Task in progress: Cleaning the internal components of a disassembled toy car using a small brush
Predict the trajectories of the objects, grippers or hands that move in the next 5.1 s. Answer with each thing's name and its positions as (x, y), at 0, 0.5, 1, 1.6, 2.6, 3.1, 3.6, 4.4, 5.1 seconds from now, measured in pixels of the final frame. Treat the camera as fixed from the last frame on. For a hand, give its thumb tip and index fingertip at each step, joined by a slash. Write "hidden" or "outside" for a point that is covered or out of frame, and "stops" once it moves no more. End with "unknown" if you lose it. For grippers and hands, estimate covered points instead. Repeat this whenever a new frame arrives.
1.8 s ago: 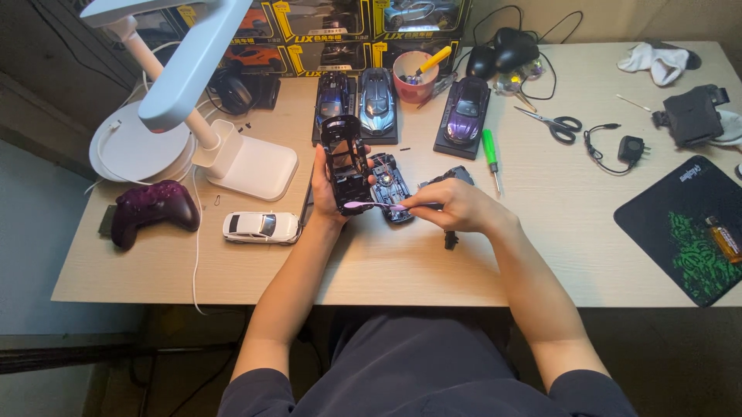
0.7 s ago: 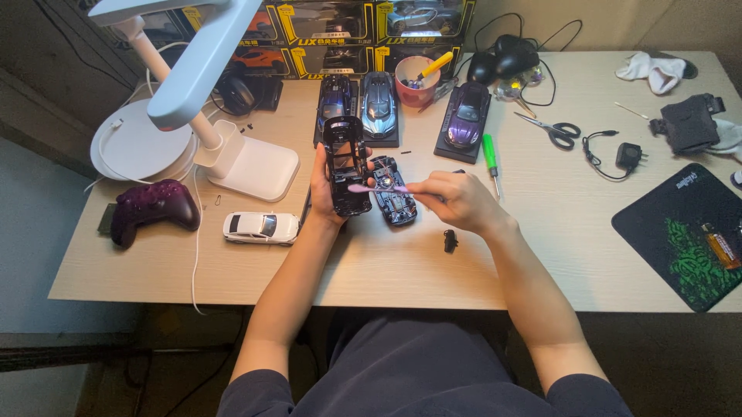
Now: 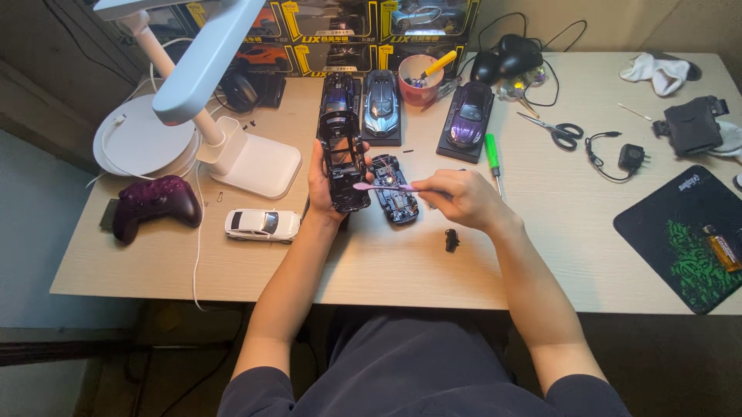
black toy car body shell: (344, 161) (348, 164) (362, 171) (370, 174) (372, 180) (376, 180) (367, 177) (403, 201) (405, 208)
purple toothbrush: (407, 188) (413, 202) (423, 156) (421, 162) (426, 154) (431, 153) (431, 149) (474, 179) (478, 203)
left hand: (318, 141)/(359, 136) (323, 143)/(356, 137) (346, 146)/(370, 138) (359, 153)/(375, 144) (366, 153)/(387, 151) (371, 155)/(391, 152) (360, 152)/(383, 144) (413, 220)/(414, 183) (413, 229)/(418, 190)
right hand: (420, 193)/(414, 190) (422, 206)/(418, 206) (439, 165)/(430, 157) (435, 170)/(425, 165) (452, 158)/(440, 158) (450, 156)/(442, 154) (449, 153)/(445, 149) (432, 177)/(453, 199) (436, 184)/(455, 206)

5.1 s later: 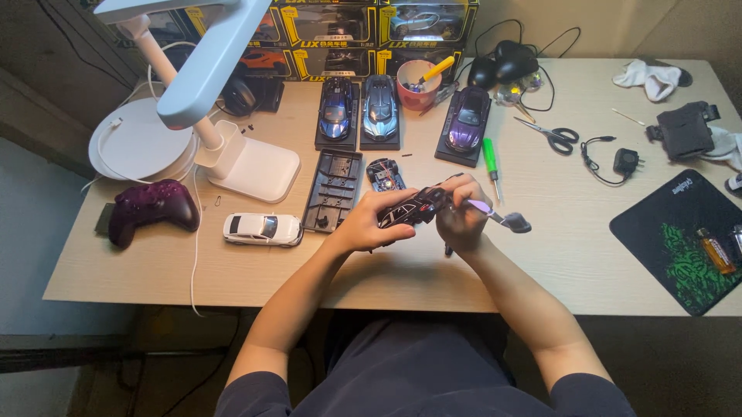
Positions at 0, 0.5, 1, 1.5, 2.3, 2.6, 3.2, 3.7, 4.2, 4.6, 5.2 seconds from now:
black toy car body shell: (406, 211) (394, 190) (382, 182) (381, 181) (382, 179) (379, 175) (381, 179) stops
purple toothbrush: (479, 206) (462, 186) (453, 142) (449, 197) (442, 191) (433, 199) (434, 214) (423, 212) (434, 207) stops
left hand: (414, 232)/(419, 193) (408, 208)/(401, 168) (402, 190)/(377, 153) (398, 185)/(390, 160) (397, 182)/(376, 154) (397, 180)/(372, 152) (396, 183)/(384, 159) (399, 183)/(383, 158) (403, 189)/(394, 165) (403, 186)/(390, 162) (403, 184)/(388, 160)
right hand: (437, 187)/(456, 209) (422, 188)/(446, 196) (466, 170)/(460, 148) (456, 223)/(450, 201) (454, 212)/(447, 198) (446, 223)/(439, 211) (461, 231)/(440, 222) (444, 229)/(427, 220) (456, 226)/(438, 215) stops

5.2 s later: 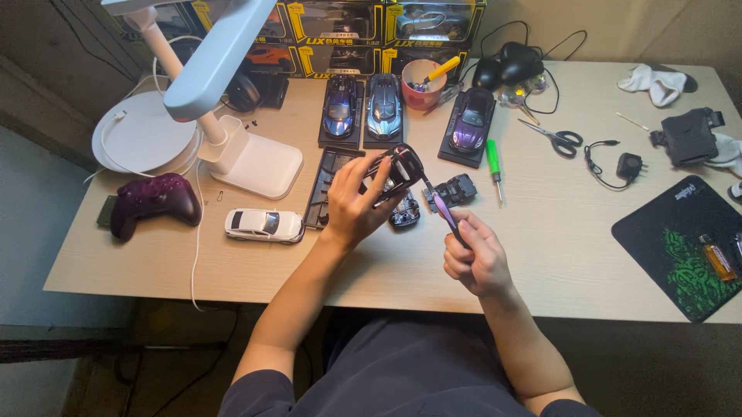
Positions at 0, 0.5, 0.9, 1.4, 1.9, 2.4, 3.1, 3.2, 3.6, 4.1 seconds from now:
black toy car body shell: (387, 178) (384, 177) (411, 199) (411, 204) (411, 208) (387, 182) (383, 178) (381, 177) (377, 176) (372, 177)
purple toothbrush: (441, 205) (447, 199) (463, 168) (462, 174) (466, 176) (454, 175) (430, 191) (430, 190) (435, 187) (429, 193)
left hand: (406, 183)/(392, 158) (401, 182)/(389, 155) (417, 209)/(421, 191) (413, 210)/(423, 197) (415, 214)/(423, 202) (406, 186)/(388, 158) (399, 180)/(378, 154) (398, 178)/(375, 152) (399, 178)/(369, 149) (395, 176)/(363, 148)
right hand: (463, 227)/(444, 214) (455, 226)/(457, 205) (438, 199)/(449, 173) (442, 203)/(440, 189) (444, 202)/(442, 195) (460, 193)/(456, 170) (444, 210)/(433, 194) (445, 208)/(433, 191) (446, 206)/(437, 186) (444, 212)/(435, 196)

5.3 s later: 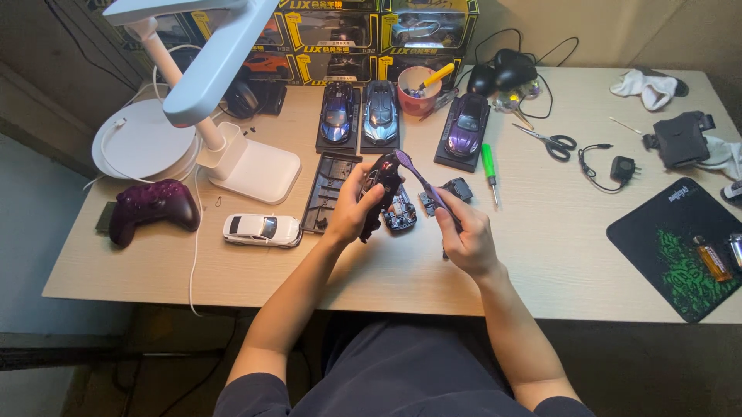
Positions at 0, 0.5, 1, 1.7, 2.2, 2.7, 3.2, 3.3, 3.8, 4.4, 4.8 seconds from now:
black toy car body shell: (376, 195) (367, 192) (369, 194) (370, 194) (365, 194) (364, 189) (363, 187) (363, 187) (368, 189) (372, 191) (378, 199)
purple toothbrush: (435, 195) (434, 190) (414, 203) (404, 216) (409, 206) (413, 204) (399, 220) (412, 202) (401, 221) (420, 199) (414, 207)
left hand: (389, 189)/(390, 170) (328, 162)/(382, 161) (333, 162)/(384, 165) (331, 164)/(387, 161) (320, 166)/(374, 159) (318, 164)/(376, 157) (314, 164)/(373, 154) (315, 164)/(374, 155) (321, 164)/(380, 158) (365, 167)/(381, 158) (371, 172)/(383, 161)
right hand: (440, 209)/(433, 191) (442, 206)/(435, 187) (430, 217)/(416, 203) (420, 227)/(403, 214) (425, 220)/(410, 208) (427, 219)/(412, 206) (418, 230)/(400, 219) (427, 219)/(412, 203) (419, 232)/(402, 222) (433, 216)/(421, 198) (430, 220)/(415, 207)

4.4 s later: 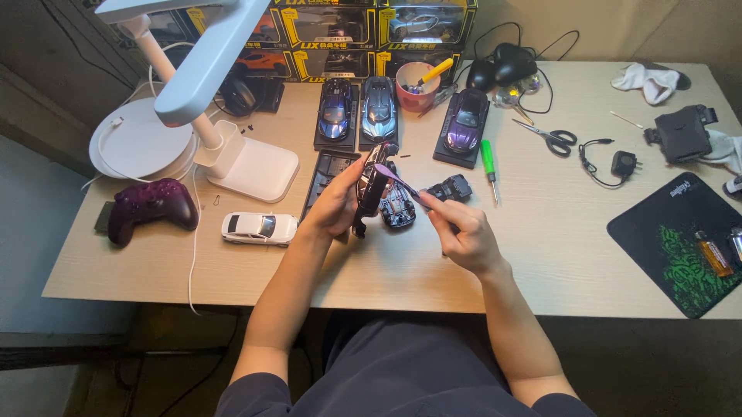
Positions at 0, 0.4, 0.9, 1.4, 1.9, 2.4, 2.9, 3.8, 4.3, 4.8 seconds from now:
black toy car body shell: (371, 188) (377, 196) (377, 196) (362, 179) (358, 176) (351, 167) (354, 175) (349, 161) (342, 161) (342, 162)
purple toothbrush: (419, 196) (413, 204) (411, 205) (409, 211) (402, 215) (415, 198) (418, 201) (412, 196) (394, 217) (400, 210)
left hand: (363, 164)/(380, 155) (370, 169)/(382, 157) (379, 168)/(390, 155) (346, 149)/(373, 161) (339, 149)/(367, 155) (323, 147)/(355, 148) (345, 171)/(361, 157) (334, 154)/(355, 136) (324, 155)/(343, 134) (321, 153)/(341, 134)
right hand: (432, 213)/(419, 195) (429, 217)/(414, 204) (428, 221)/(411, 207) (426, 226)/(410, 214) (421, 227)/(404, 217) (429, 216)/(415, 201) (425, 217)/(416, 196) (425, 216)/(415, 196) (409, 231)/(394, 217) (415, 225)/(400, 208)

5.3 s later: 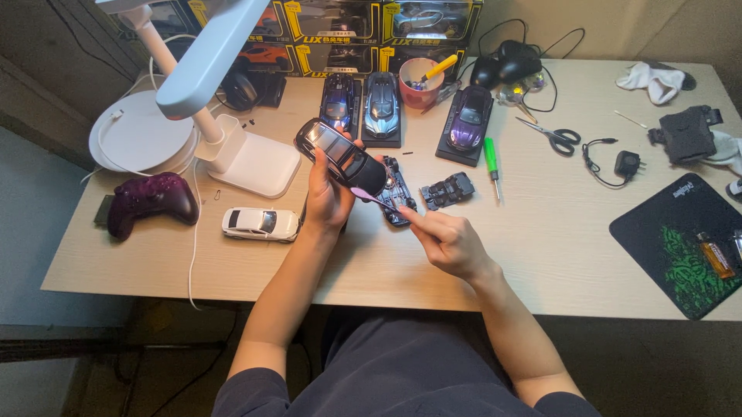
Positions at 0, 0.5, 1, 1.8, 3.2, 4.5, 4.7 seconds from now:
black toy car body shell: (341, 158) (339, 158) (338, 158) (341, 159) (370, 173) stops
purple toothbrush: (399, 211) (413, 195) (411, 197) (412, 196) (425, 160) stops
left hand: (317, 149)/(341, 129) (315, 150)/(345, 131) (311, 148)/(343, 130) (315, 149)/(338, 129) (365, 172)/(369, 137) (381, 185)/(378, 146) (380, 175)/(378, 143)
right hand: (414, 226)/(399, 209) (428, 214)/(415, 197) (425, 215)/(412, 197) (423, 214)/(411, 194) (395, 203)/(414, 195) (395, 204)/(417, 189) (393, 209)/(414, 192)

